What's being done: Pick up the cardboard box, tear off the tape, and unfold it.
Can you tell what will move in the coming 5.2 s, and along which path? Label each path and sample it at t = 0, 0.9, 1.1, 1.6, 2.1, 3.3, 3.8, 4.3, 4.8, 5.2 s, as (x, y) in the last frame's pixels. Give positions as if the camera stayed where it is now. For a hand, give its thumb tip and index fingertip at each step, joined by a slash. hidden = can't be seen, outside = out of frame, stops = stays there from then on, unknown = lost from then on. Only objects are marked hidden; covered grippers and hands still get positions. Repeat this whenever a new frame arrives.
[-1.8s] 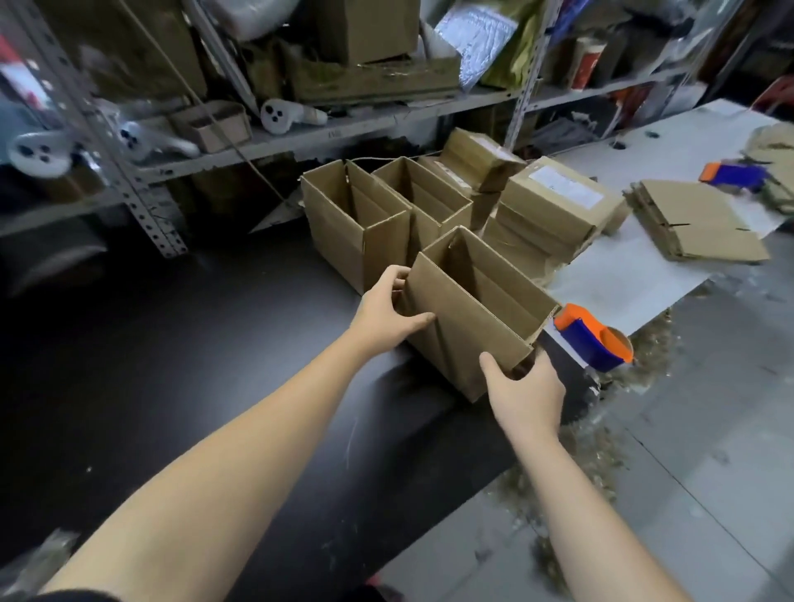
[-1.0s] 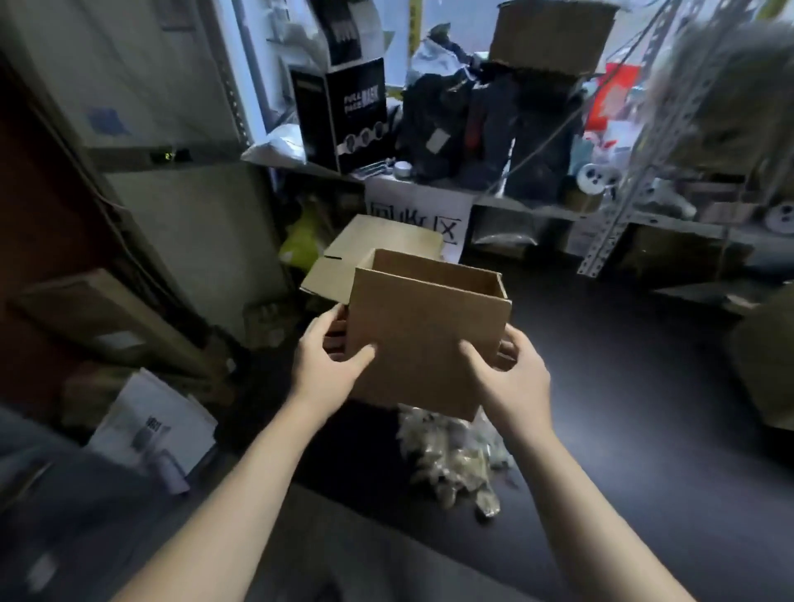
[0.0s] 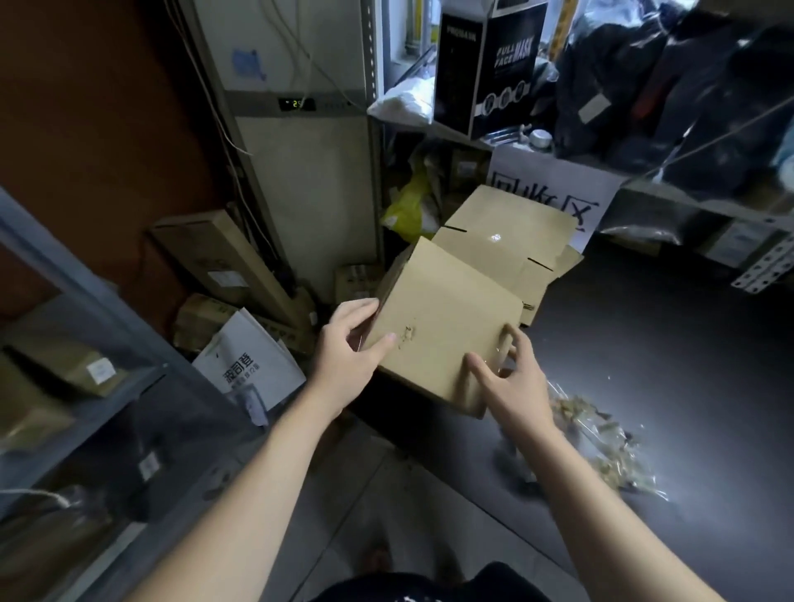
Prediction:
brown cardboard box: (442, 325) (430, 335) (434, 333) (439, 332) (417, 315) (388, 348) (390, 342) (389, 341) (387, 330) (384, 321)
small scrap of clear tape: hidden hidden hidden hidden hidden (446, 374) (462, 364) (458, 381) (452, 362) (439, 315)
left hand: (390, 335)/(377, 302) (412, 348)/(394, 317) (413, 360)/(397, 331) (403, 355)/(409, 351) (385, 346)/(391, 345) (428, 405)/(424, 350) (439, 390)/(429, 340) (440, 383)/(428, 336) (440, 356)/(423, 318) (424, 332)/(414, 298)
right hand: (470, 353)/(509, 320) (463, 325)/(464, 304) (447, 366)/(460, 315) (473, 353)/(469, 350) (445, 347)/(450, 317) (452, 374)/(455, 371) (479, 368)/(469, 356) (465, 383)/(461, 383) (455, 359)/(451, 362) (435, 295)/(428, 294)

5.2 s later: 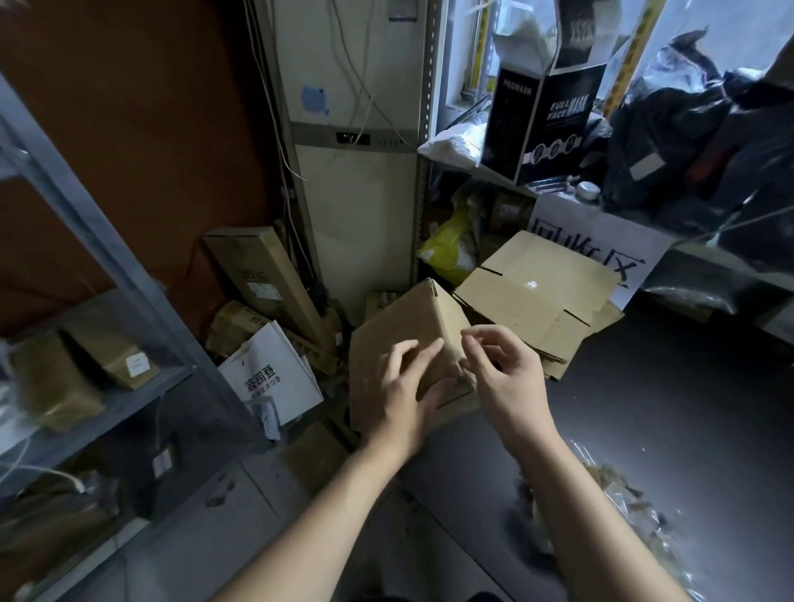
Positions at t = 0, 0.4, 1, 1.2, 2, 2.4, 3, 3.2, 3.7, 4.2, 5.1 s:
brown cardboard box: (409, 357) (432, 350) (446, 348) (451, 352) (471, 358) stops
small scrap of clear tape: (466, 360) (466, 352) (520, 354) (518, 374) (559, 480) (559, 466) (559, 454) (561, 451) (552, 452) hidden hidden
left hand: (449, 374)/(442, 337) (428, 363)/(426, 337) (447, 376)/(452, 364) (444, 377)/(455, 368) (466, 379)/(468, 381) (468, 381)/(471, 382) (468, 380)/(466, 383) (466, 378)/(468, 381) (459, 369)/(465, 375) (460, 372)/(462, 375) (443, 367)/(448, 378)
right hand: (464, 338)/(458, 337) (473, 352)/(478, 332) (518, 365)/(517, 358) (530, 384)/(525, 380) (560, 484)/(553, 482) (565, 472)/(558, 460) (566, 462)/(562, 458) (571, 464)/(564, 445) (557, 461)/(551, 461) (551, 460)/(560, 459) (472, 380)/(477, 362)

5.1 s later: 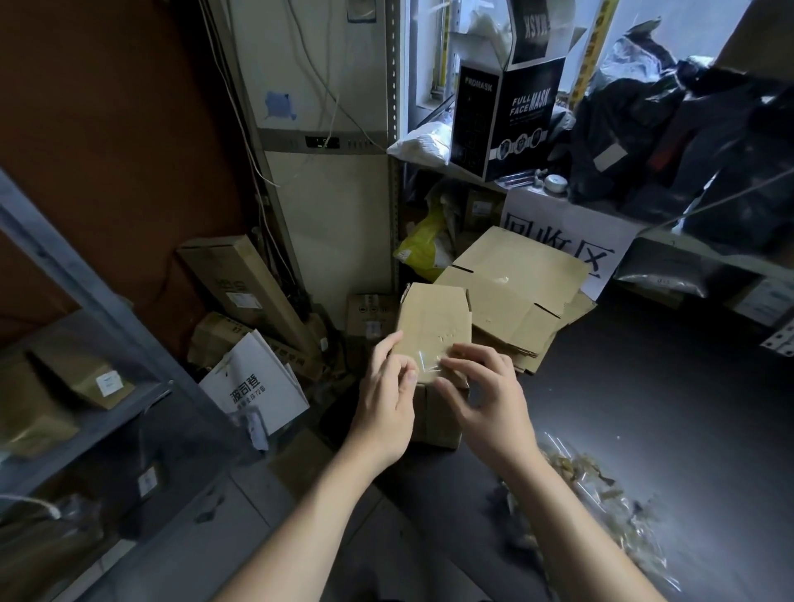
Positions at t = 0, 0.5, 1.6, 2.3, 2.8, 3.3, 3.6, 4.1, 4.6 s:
brown cardboard box: (434, 357) (429, 356) (367, 382) (367, 382) (369, 383) (368, 385) (370, 386) (370, 388) (366, 392)
left hand: (407, 369)/(412, 380) (410, 374)/(415, 380) (410, 420)/(400, 383) (410, 418)/(400, 382) (410, 421)/(400, 384) (410, 421)/(400, 385) (413, 423)/(402, 388) (411, 418)/(400, 381) (409, 394)/(405, 368)
right hand: (436, 381)/(441, 362) (430, 375)/(425, 370) (443, 415)/(430, 393) (431, 421)/(439, 423) (433, 413)/(441, 426) (435, 427)/(436, 433) (431, 430)/(430, 434) (445, 423)/(453, 411) (431, 405)/(428, 402)

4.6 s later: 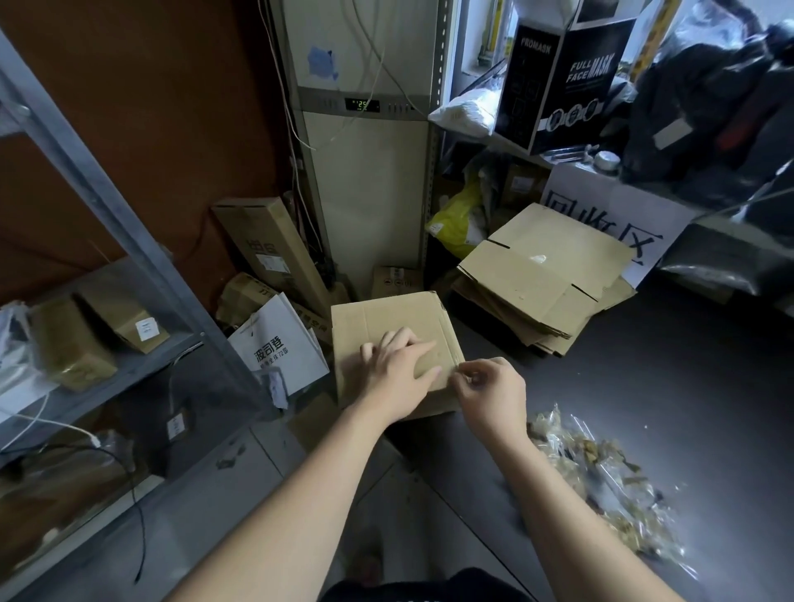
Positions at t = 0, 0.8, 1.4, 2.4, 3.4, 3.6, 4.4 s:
brown cardboard box: (395, 355) (394, 352) (393, 352) (394, 353) (393, 344) (394, 344) (410, 329)
long strip of clear tape: hidden (460, 369) (458, 370) (457, 369) (482, 393) (478, 386) (457, 306)
left hand: (438, 361)/(435, 335) (441, 365)/(442, 340) (440, 367)/(439, 341) (440, 369)/(438, 343) (449, 379)/(435, 337) (448, 377)/(434, 335) (440, 339)/(429, 299)
right hand: (459, 374)/(456, 371) (463, 366)/(455, 375) (467, 363)/(461, 372) (466, 359)/(461, 369) (490, 400)/(496, 420) (486, 383)/(498, 400) (473, 303)/(476, 318)

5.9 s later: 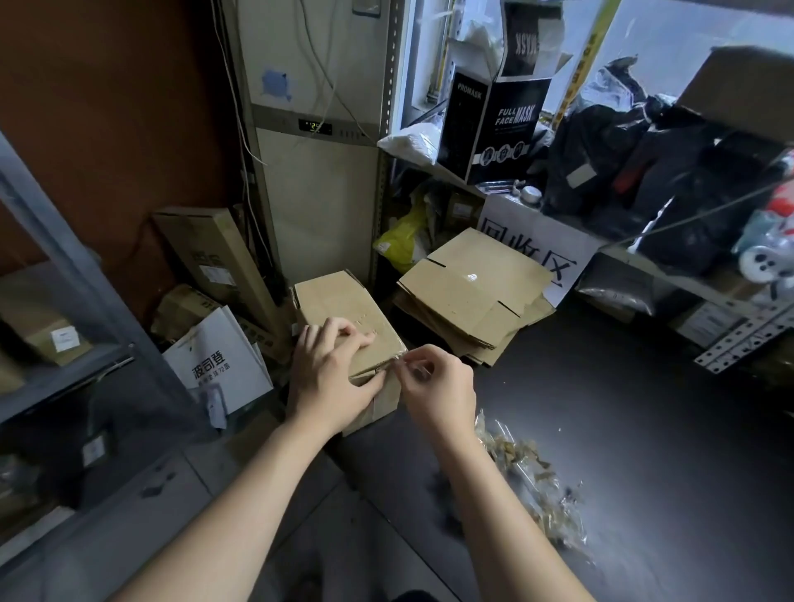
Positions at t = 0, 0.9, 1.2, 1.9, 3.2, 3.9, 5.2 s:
brown cardboard box: (350, 348) (349, 345) (352, 341) (353, 341) (342, 323) stops
long strip of clear tape: (397, 360) (402, 352) (403, 348) (409, 353) (377, 328) (380, 330) (388, 344)
left hand: (382, 369)/(368, 338) (378, 368)/(369, 334) (378, 367)/(369, 333) (377, 369)/(373, 334) (357, 346)/(352, 322) stops
right hand: (397, 361)/(402, 362) (405, 356)/(403, 348) (409, 352)/(404, 349) (416, 357)/(406, 358) (386, 316)/(378, 305) (385, 317)/(383, 328) (399, 331)/(396, 346)

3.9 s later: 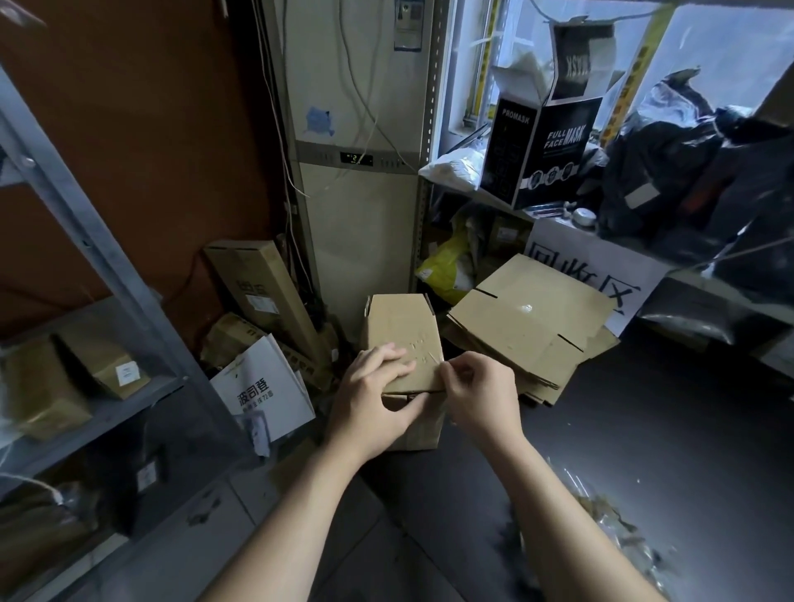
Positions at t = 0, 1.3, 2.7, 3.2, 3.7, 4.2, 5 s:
brown cardboard box: (404, 366) (403, 363) (400, 362) (393, 365) (415, 371) (410, 391) (422, 417)
long strip of clear tape: (440, 375) (449, 389) (437, 446) (425, 472) (448, 387) (449, 374) (445, 369)
left hand: (425, 390)/(414, 365) (419, 389)/(413, 364) (405, 391)/(408, 350) (401, 381)/(399, 342) (381, 350)/(360, 326) (389, 372)/(362, 352) (407, 356)/(387, 339)
right hand: (445, 361)/(443, 373) (460, 375)/(457, 392) (445, 412)/(449, 408) (417, 444)/(425, 447) (456, 365)/(463, 367) (453, 366)/(459, 373) (433, 368)/(469, 346)

